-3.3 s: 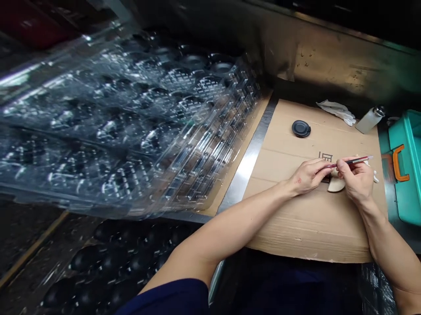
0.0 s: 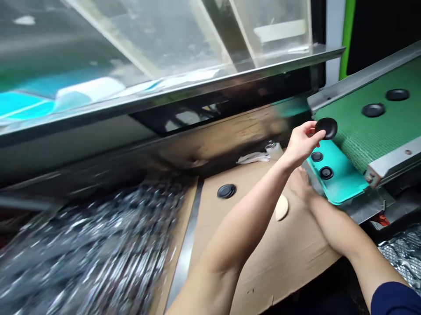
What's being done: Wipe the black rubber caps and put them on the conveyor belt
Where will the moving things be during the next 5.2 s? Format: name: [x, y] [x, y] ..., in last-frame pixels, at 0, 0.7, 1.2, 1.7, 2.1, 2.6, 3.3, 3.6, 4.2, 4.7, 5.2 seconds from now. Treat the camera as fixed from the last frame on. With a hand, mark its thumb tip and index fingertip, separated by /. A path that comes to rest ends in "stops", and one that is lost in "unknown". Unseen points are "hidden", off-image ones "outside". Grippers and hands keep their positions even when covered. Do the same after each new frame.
black round rubber cap: [326, 129] [252, 195] [250, 196] [256, 193] [254, 193] [258, 193] [253, 194] [249, 192] [249, 197] stops
small white cloth: hidden [252, 189] [252, 191] [257, 180] [279, 171] [275, 136] [254, 179] [247, 197] [248, 191] [247, 189] [251, 188]
left hand: [323, 136]/[322, 130] [246, 187]/[256, 184] [248, 188]/[253, 185] [249, 188]/[258, 185] [243, 189]/[258, 184] [249, 188]/[261, 184] [246, 188]/[254, 185] [247, 189]/[252, 186] [248, 191]/[251, 189] [247, 189]/[249, 188] [246, 188]/[253, 188]
right hand: [287, 174]/[281, 171] [256, 192]/[255, 189] [251, 192]/[254, 194] [259, 182]/[262, 184] [277, 165]/[278, 166] [276, 135]/[276, 136] [253, 175]/[257, 175] [250, 198]/[251, 200] [253, 195]/[254, 198] [249, 192]/[251, 195] [252, 189]/[252, 190]

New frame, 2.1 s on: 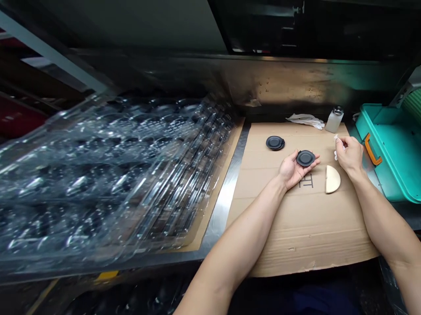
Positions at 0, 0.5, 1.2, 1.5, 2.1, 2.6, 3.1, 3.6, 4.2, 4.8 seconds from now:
small white cloth: [337, 147] [339, 108] [312, 141] [298, 156] [304, 150] [303, 149] [307, 149] [303, 154] hidden hidden
left hand: [297, 150]/[313, 151] [303, 151]/[316, 153] [301, 150]/[312, 150] [300, 151]/[310, 150] [300, 154]/[308, 153] [300, 152]/[307, 152] [306, 150]/[312, 153] [300, 150]/[308, 150] [299, 152]/[304, 153] [293, 148]/[304, 147]
right hand: [340, 140]/[337, 141] [344, 110]/[341, 111] [320, 139]/[319, 141] [304, 161]/[302, 164] [307, 159]/[305, 164] [305, 155]/[303, 159] [312, 154]/[308, 155] [307, 159]/[304, 161] [305, 160]/[302, 163] [334, 157]/[339, 156]

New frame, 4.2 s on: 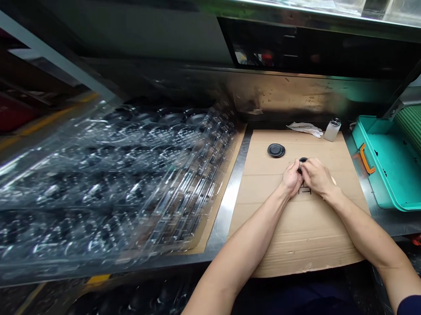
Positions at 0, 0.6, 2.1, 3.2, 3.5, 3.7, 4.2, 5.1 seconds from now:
black round rubber cap: [302, 164] [300, 162] [302, 165] [303, 166] [302, 166] [304, 164] [313, 168] [311, 167]
cream half-round sponge: [328, 186] [328, 186] [309, 156] [312, 163] [321, 159] [316, 162] hidden hidden
left hand: [298, 160]/[303, 162] [293, 156]/[303, 155] [297, 160]/[306, 158] [298, 159]/[304, 160] [294, 157]/[306, 158] [294, 156]/[307, 155] [312, 167]/[304, 151] [322, 176]/[299, 147]
right hand: [304, 168]/[301, 170] [331, 165]/[336, 164] [307, 163]/[313, 151] [308, 166]/[306, 162] [321, 158]/[320, 153] [317, 164]/[316, 157] [315, 169]/[313, 160] [315, 167]/[312, 161]

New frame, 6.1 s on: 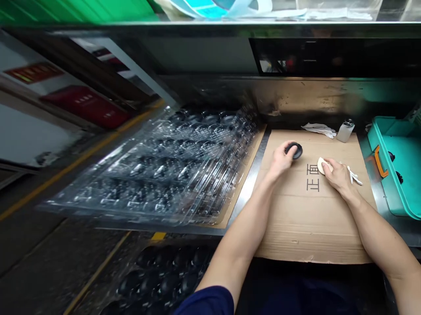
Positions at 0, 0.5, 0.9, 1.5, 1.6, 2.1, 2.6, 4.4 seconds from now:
black round rubber cap: [288, 151] [288, 153] [287, 154] [308, 164] [311, 186] [315, 267] [307, 274] [117, 138]
cream half-round sponge: [322, 165] [320, 166] [321, 173] [327, 174] stops
left hand: [295, 146]/[295, 143] [295, 148]/[292, 143] [295, 160]/[294, 152] [319, 174]/[312, 161] [323, 196]/[319, 179] [314, 261]/[318, 266] [315, 286]/[313, 264] [136, 144]/[124, 125]
right hand: [324, 164]/[324, 159] [323, 165]/[322, 161] [321, 179]/[322, 175] [417, 248]/[415, 244] outside outside outside unknown

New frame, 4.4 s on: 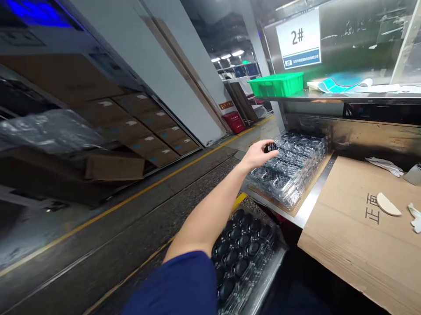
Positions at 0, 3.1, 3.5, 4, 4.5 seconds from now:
black round rubber cap: hidden [357, 189] [357, 191] [363, 188] [369, 184]
cream half-round sponge: [388, 205] [387, 194] [365, 187] [367, 186] [371, 188]
left hand: [278, 153]/[275, 142] [351, 180]/[362, 183] [358, 181]/[368, 181] [369, 184]/[370, 178] [373, 186]/[374, 175]

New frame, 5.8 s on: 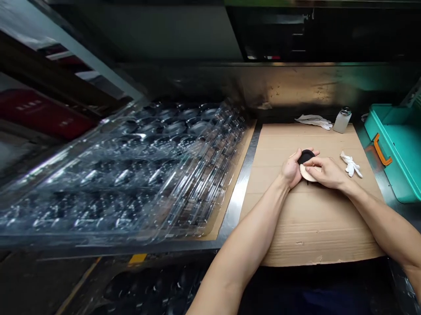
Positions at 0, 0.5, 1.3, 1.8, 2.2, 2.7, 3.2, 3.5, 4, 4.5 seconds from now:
black round rubber cap: [306, 158] [304, 161] [307, 155] [309, 150] [308, 157] [301, 153] [302, 156] [312, 168] [315, 172] [279, 179]
cream half-round sponge: [308, 171] [310, 160] [312, 158] [309, 159] [326, 148] [316, 169] [318, 175] stops
small white cloth: [351, 165] [351, 165] [351, 165] [351, 165] [351, 165] [351, 165] [335, 151] hidden hidden hidden
left hand: [303, 149]/[314, 151] [301, 152]/[312, 152] [306, 146]/[312, 140] [302, 145]/[312, 141] [299, 149]/[311, 148] [292, 148]/[308, 145] [290, 145]/[313, 151] [304, 147]/[323, 166] [311, 150]/[321, 176] [284, 163]/[286, 170]
right hand: [310, 166]/[304, 164] [312, 158]/[311, 154] [308, 157]/[312, 152] [309, 155]/[310, 148] [325, 146]/[328, 139] [314, 161]/[316, 166] [329, 152]/[327, 154] [314, 160]/[311, 163] [317, 162]/[313, 167] [332, 155]/[331, 156]

